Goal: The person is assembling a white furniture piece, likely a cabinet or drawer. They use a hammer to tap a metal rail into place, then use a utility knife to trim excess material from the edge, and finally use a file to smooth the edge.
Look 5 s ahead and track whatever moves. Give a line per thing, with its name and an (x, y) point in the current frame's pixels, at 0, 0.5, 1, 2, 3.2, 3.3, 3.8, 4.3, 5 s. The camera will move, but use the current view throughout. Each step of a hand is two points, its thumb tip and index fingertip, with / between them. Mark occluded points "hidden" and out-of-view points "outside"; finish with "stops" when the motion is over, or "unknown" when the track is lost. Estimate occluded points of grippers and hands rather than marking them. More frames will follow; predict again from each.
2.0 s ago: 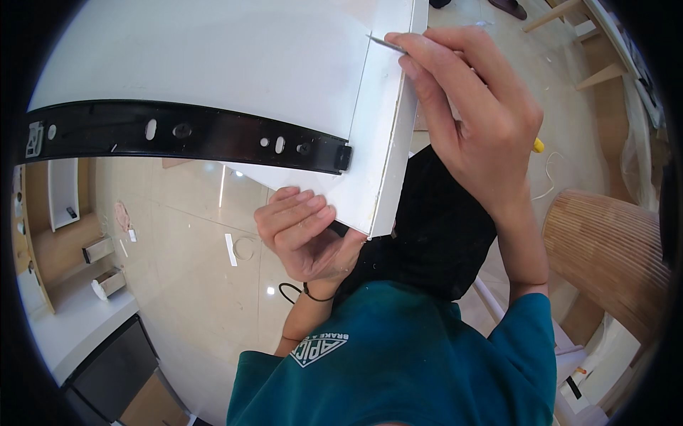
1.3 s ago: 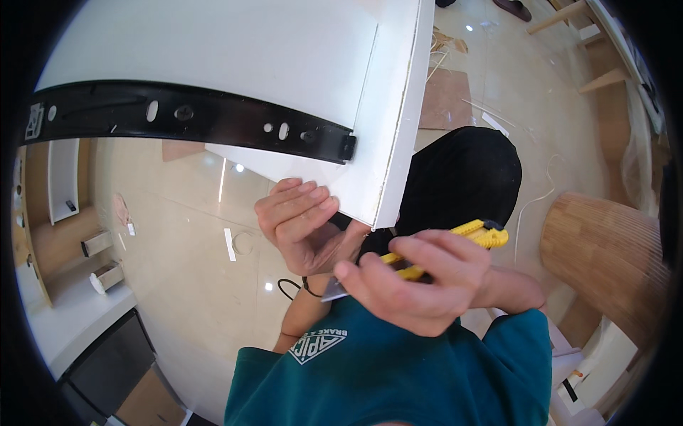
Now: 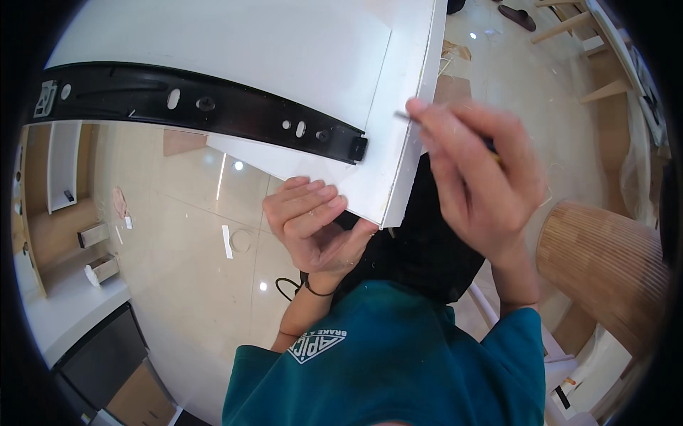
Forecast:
white drawer with black slide rail: (251, 55) (253, 50) (256, 51) (261, 51) (245, 41) (245, 43) (247, 48) (229, 47) (261, 39)
yellow utility knife: (486, 145) outside outside (431, 9) (433, 53) (422, 36) (379, 152) (433, 202) (453, 223)
right hand: (439, 132)/(424, 107) outside outside (443, 20)/(430, 5) (453, 70)/(441, 47) (439, 52)/(425, 30) (420, 159)/(400, 134) (517, 226)/(526, 213) (433, 184)/(436, 184)

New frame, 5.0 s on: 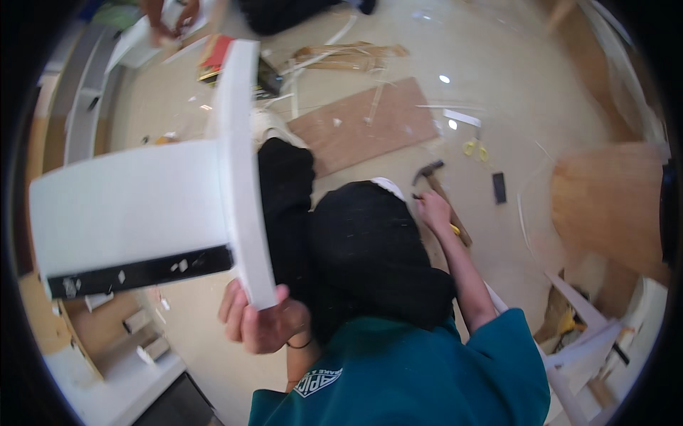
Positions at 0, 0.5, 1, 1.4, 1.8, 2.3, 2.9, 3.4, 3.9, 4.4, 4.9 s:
white drawer with black slide rail: (155, 208) (143, 217) (122, 223) (125, 234) (145, 238) (149, 231) (157, 237) (175, 235) (178, 235) (172, 237) (171, 244)
yellow utility knife: (454, 228) (435, 208) (435, 208) (435, 208) (435, 208) (435, 208) hidden hidden hidden hidden hidden
metal file with yellow-black handle: hidden (202, 144) (202, 144) (202, 144) (212, 131) (342, 45) (350, 107) (289, 184) (172, 193) (154, 190) (157, 183)
left hand: (274, 290)/(244, 311) (267, 321)/(226, 323) (237, 359)/(200, 364) (223, 354)/(184, 364) (250, 359)/(211, 371) (295, 318)/(261, 315) (313, 340)/(286, 335) (331, 332)/(311, 328) (338, 328)/(312, 325) (319, 296)/(291, 282) (301, 243)/(281, 211)
right hand: (417, 199)/(421, 197) (448, 177)/(452, 169) (338, 139)/(334, 132) (231, 156)/(229, 154) (235, 142)/(230, 133) (365, 106)/(355, 97) (426, 166)/(417, 161) (372, 195)/(377, 155) (314, 202)/(308, 193) (305, 207)/(303, 192) (308, 203)/(304, 191)

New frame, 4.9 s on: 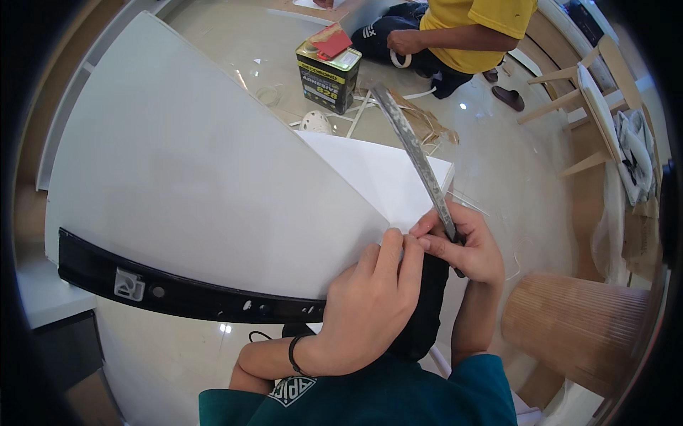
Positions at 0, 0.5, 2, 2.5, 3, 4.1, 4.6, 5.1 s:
white drawer with black slide rail: (229, 202) (227, 211) (249, 221) (253, 223) (259, 218) (277, 217) (284, 219) (280, 215)
metal file with yellow-black handle: (427, 179) (481, 201) (439, 252) (439, 246) (444, 221) (449, 234) (448, 210) (447, 198)
left hand: (393, 271)/(398, 239) (393, 288)/(406, 245) (394, 286)/(406, 260) (389, 289)/(405, 264) (385, 283)/(406, 253) (379, 281)/(410, 240) (379, 274)/(409, 237) (382, 278)/(410, 237)
right hand: (417, 243)/(413, 232) (477, 241)/(472, 222) (440, 275)/(448, 278) (441, 271)/(453, 278) (442, 252)/(456, 259) (439, 246)/(454, 251) (441, 220)/(457, 227) (443, 206)/(455, 210)

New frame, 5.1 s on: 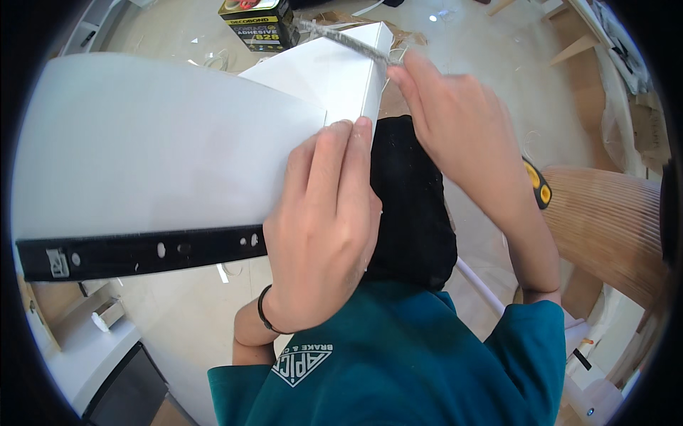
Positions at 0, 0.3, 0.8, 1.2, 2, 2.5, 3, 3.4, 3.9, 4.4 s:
white drawer with black slide rail: (197, 154) (189, 154) (203, 160) (205, 158) (221, 149) (222, 149) (218, 153) (220, 157) stops
metal file with yellow-black handle: (379, 58) (435, 150) (406, 261) (399, 275) (381, 281) (374, 286) (381, 277) (385, 288) (362, 273) (370, 285)
left hand: (349, 190)/(359, 127) (376, 260)/(363, 220) (364, 294)/(323, 287) (349, 284)/(313, 274) (272, 246)/(363, 217) (291, 245)/(373, 212) (290, 243)/(365, 223) (286, 247)/(363, 225) stops
right hand: (399, 84)/(420, 88) (448, 175)/(452, 168) (412, 271)/(410, 251) (392, 285)/(396, 267) (373, 292)/(395, 286) (370, 300)/(397, 296) (377, 289)/(404, 289) (377, 301)/(408, 296) (368, 291)/(397, 287) (370, 293)/(393, 284)

